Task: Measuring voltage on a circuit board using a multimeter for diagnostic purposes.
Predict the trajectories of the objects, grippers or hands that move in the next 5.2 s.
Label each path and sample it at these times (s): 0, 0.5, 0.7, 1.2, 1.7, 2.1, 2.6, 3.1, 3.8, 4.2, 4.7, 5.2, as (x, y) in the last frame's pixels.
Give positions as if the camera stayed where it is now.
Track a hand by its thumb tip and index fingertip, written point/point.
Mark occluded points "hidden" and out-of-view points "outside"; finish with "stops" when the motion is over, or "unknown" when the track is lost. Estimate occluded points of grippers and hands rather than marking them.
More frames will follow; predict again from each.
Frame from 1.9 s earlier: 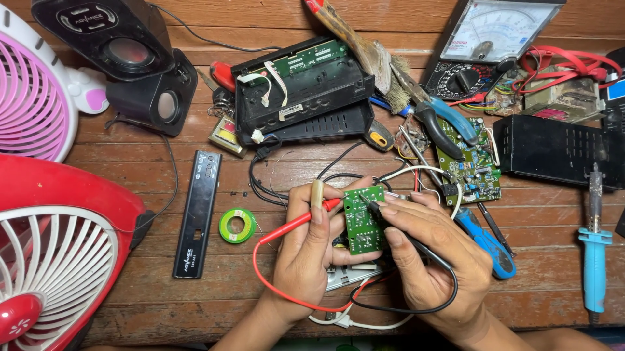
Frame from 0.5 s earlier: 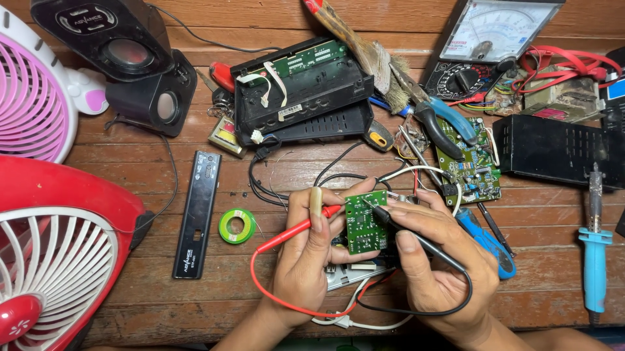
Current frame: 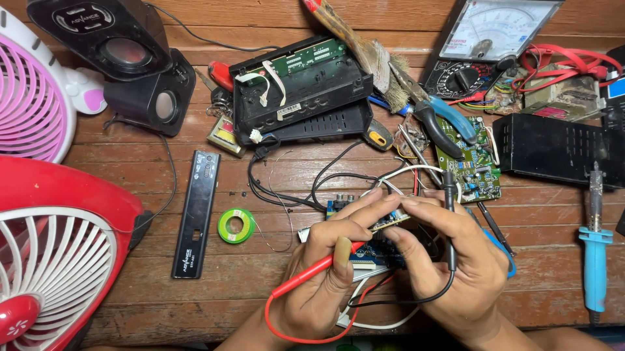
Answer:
small tan and green power circuit board: (389, 220) (399, 209) (389, 212) (371, 213) (345, 212) (377, 182) (476, 126) (469, 135) (436, 139) (388, 166) stops
blue circuit board: (366, 239) (366, 239) (366, 239) (366, 239) (366, 239) (366, 239) (373, 228) (373, 228) (379, 237) (366, 240) (357, 239) (362, 235)
red multimeter probe: (314, 270) (281, 266) (288, 243) (290, 234) (281, 249) (297, 258) (301, 253) (298, 249) (289, 259) (270, 249) (269, 245) (289, 238)
black multimeter probe: (450, 216) (498, 217) (486, 230) (444, 239) (425, 216) (457, 187) (564, 133) (551, 133) (516, 132) (445, 148) (445, 159) (403, 199)
left hand: (344, 259)/(368, 242) (310, 242)/(332, 220) (315, 220)/(339, 206) (331, 214)/(334, 205) (346, 227)/(314, 224) (358, 235)/(331, 230) (347, 218)/(318, 222) (345, 222)/(317, 226) (350, 230)/(314, 233) (336, 223)/(300, 228) (329, 216)/(295, 224) (341, 208)/(309, 221)
right hand: (394, 229)/(411, 203) (419, 232)/(438, 240) (411, 239)/(420, 241) (402, 254)/(394, 248) (345, 270)/(382, 238) (389, 210)/(409, 199) (479, 149)/(517, 138) (479, 153)/(509, 141) (460, 159)/(475, 147) (419, 177)/(416, 174) (414, 181)/(409, 169) (355, 271)/(370, 199)

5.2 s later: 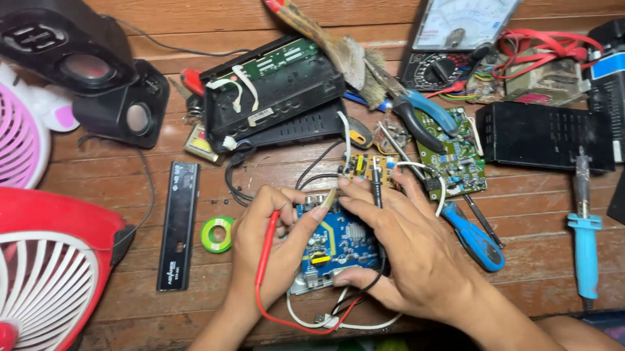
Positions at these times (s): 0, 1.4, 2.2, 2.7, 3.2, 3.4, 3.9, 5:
blue circuit board: (339, 239) (348, 219) stops
red multimeter probe: (268, 246) (265, 233) (265, 225) (276, 223) stops
black multimeter probe: (378, 200) (396, 183) (386, 246) (384, 240) (374, 239) stops
left hand: (319, 211)/(288, 227) (285, 205)/(286, 185) (288, 210)/(300, 206) (290, 218)/(286, 216) (291, 215)/(286, 213) stops
right hand: (334, 276)/(345, 202) (347, 265)/(360, 191) (358, 236)/(355, 224) (357, 230)/(358, 224) (351, 229)/(346, 226) (348, 231)/(344, 225) stops

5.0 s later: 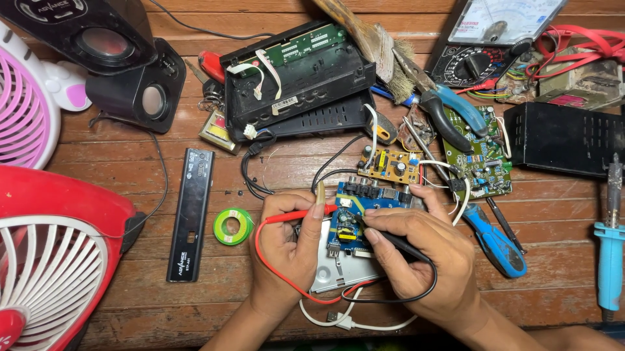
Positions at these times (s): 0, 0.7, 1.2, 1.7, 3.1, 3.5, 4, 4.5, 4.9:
red multimeter probe: (298, 214) (297, 215) (298, 216) (297, 215) (298, 215) (298, 215) (292, 227) (339, 303) (500, 248)
black multimeter probe: (398, 243) (408, 232) (402, 233) (404, 234) (403, 237) (406, 235) (433, 218) (393, 252) (519, 213)
left hand: (315, 208)/(309, 207) (316, 210)/(311, 205) (317, 209)/(312, 206) (316, 210)/(312, 207) (316, 209)/(311, 206) (314, 208)/(310, 207) (309, 217)/(302, 216) (371, 276)/(370, 270) (388, 272)/(397, 234)
right hand: (371, 231)/(368, 227) (380, 225)/(377, 220) (376, 224)/(371, 224) (377, 222)/(372, 223) (377, 224)/(370, 222) (383, 223)/(375, 224) (415, 222)/(399, 201) (381, 283)/(369, 259) (500, 226)/(482, 217)

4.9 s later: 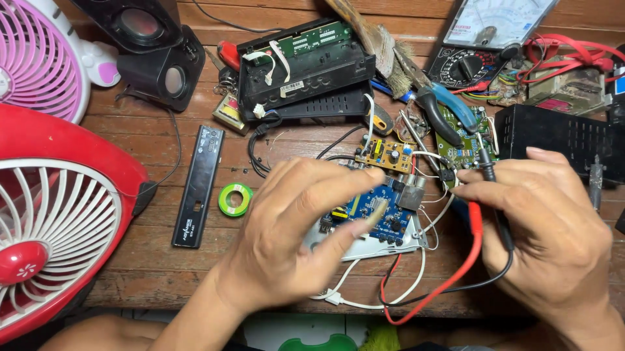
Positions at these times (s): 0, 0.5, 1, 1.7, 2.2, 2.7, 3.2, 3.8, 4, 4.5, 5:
blue circuit board: (376, 207) (376, 207) (376, 207) (367, 202) (370, 201) (363, 192) (357, 185) (338, 186) (332, 198) (331, 213) (332, 217)
red multimeter probe: (476, 222) (459, 218) (450, 211) (425, 210) (435, 203) (446, 197) (432, 216) (393, 260) (383, 260) (399, 231) (394, 240)
black multimeter probe: (493, 190) (463, 183) (453, 179) (438, 182) (439, 178) (453, 173) (435, 186) (399, 230) (379, 248) (401, 210) (393, 217)
right hand: (477, 203)/(460, 193) (454, 206)/(440, 197) (427, 197)/(428, 188) (406, 214)/(417, 180) (409, 200)/(412, 174) (415, 199)/(422, 164) (405, 214)/(402, 190) (359, 249)/(367, 229) (347, 285)/(349, 247) (365, 233)/(370, 216) (361, 238)/(363, 220)

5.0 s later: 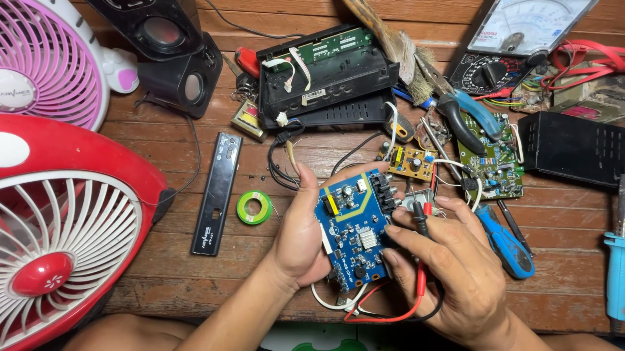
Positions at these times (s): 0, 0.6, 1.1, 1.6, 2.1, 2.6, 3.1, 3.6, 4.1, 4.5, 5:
blue circuit board: (357, 227) (371, 247) (395, 226) (396, 227) (396, 228) (391, 223) (390, 222) (389, 210) (374, 186) (351, 182) (361, 208)
red multimeter probe: (424, 253) (434, 231) (458, 228) (459, 230) (453, 227) (453, 229) (455, 232) (465, 214) (495, 215) (474, 230) (468, 224)
black multimeter probe: (423, 229) (444, 221) (466, 221) (467, 222) (461, 220) (463, 226) (466, 230) (481, 204) (507, 198) (481, 211) (478, 202)
left hand: (302, 162)/(386, 165) (330, 172)/(398, 181) (354, 181)/(375, 165) (365, 188)/(381, 174) (367, 190)/(381, 172) (355, 181)/(373, 169) (353, 181)/(370, 164) (350, 180)/(358, 167) (325, 166)/(329, 150) (294, 152)/(312, 135) (323, 160)/(348, 146)
right hand: (389, 250)/(391, 232) (394, 244)/(416, 193) (422, 216)/(443, 176) (422, 216)/(442, 177) (422, 214)/(440, 174) (425, 217)/(445, 174) (426, 221)/(446, 178) (435, 213)/(464, 167) (469, 204)/(483, 170) (453, 219)/(458, 191) (481, 221)/(453, 181)

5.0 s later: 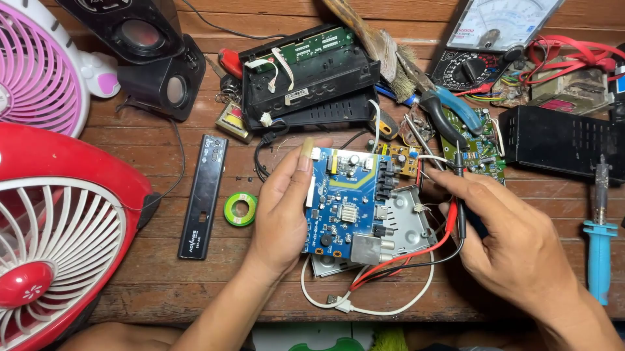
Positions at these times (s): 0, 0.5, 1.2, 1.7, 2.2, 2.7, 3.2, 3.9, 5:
blue circuit board: (347, 205) (358, 203) (354, 206) (359, 201) (376, 192) (381, 200) (374, 206) stops
red multimeter probe: (451, 216) (456, 225) (448, 237) (441, 238) (457, 222) (428, 207) (405, 161) (386, 240) (474, 214)
black multimeter probe: (460, 195) (462, 202) (456, 210) (448, 216) (464, 199) (427, 176) (392, 169) (392, 296) (324, 221)
left hand: (307, 158)/(332, 144) (323, 169)/(338, 153) (332, 169)/(349, 141) (354, 159)/(370, 143) (324, 188)/(318, 178) (342, 221)/(336, 212) (334, 208)/(332, 175) (368, 255)/(382, 238) (308, 217)/(319, 183)
right hand: (463, 213)/(435, 175) (437, 215)/(433, 191) (427, 223)/(429, 191) (422, 225)/(419, 196) (411, 234)/(437, 184) (381, 247)/(408, 172) (386, 240)/(380, 180) (375, 274)/(373, 268) (450, 196)/(443, 178)

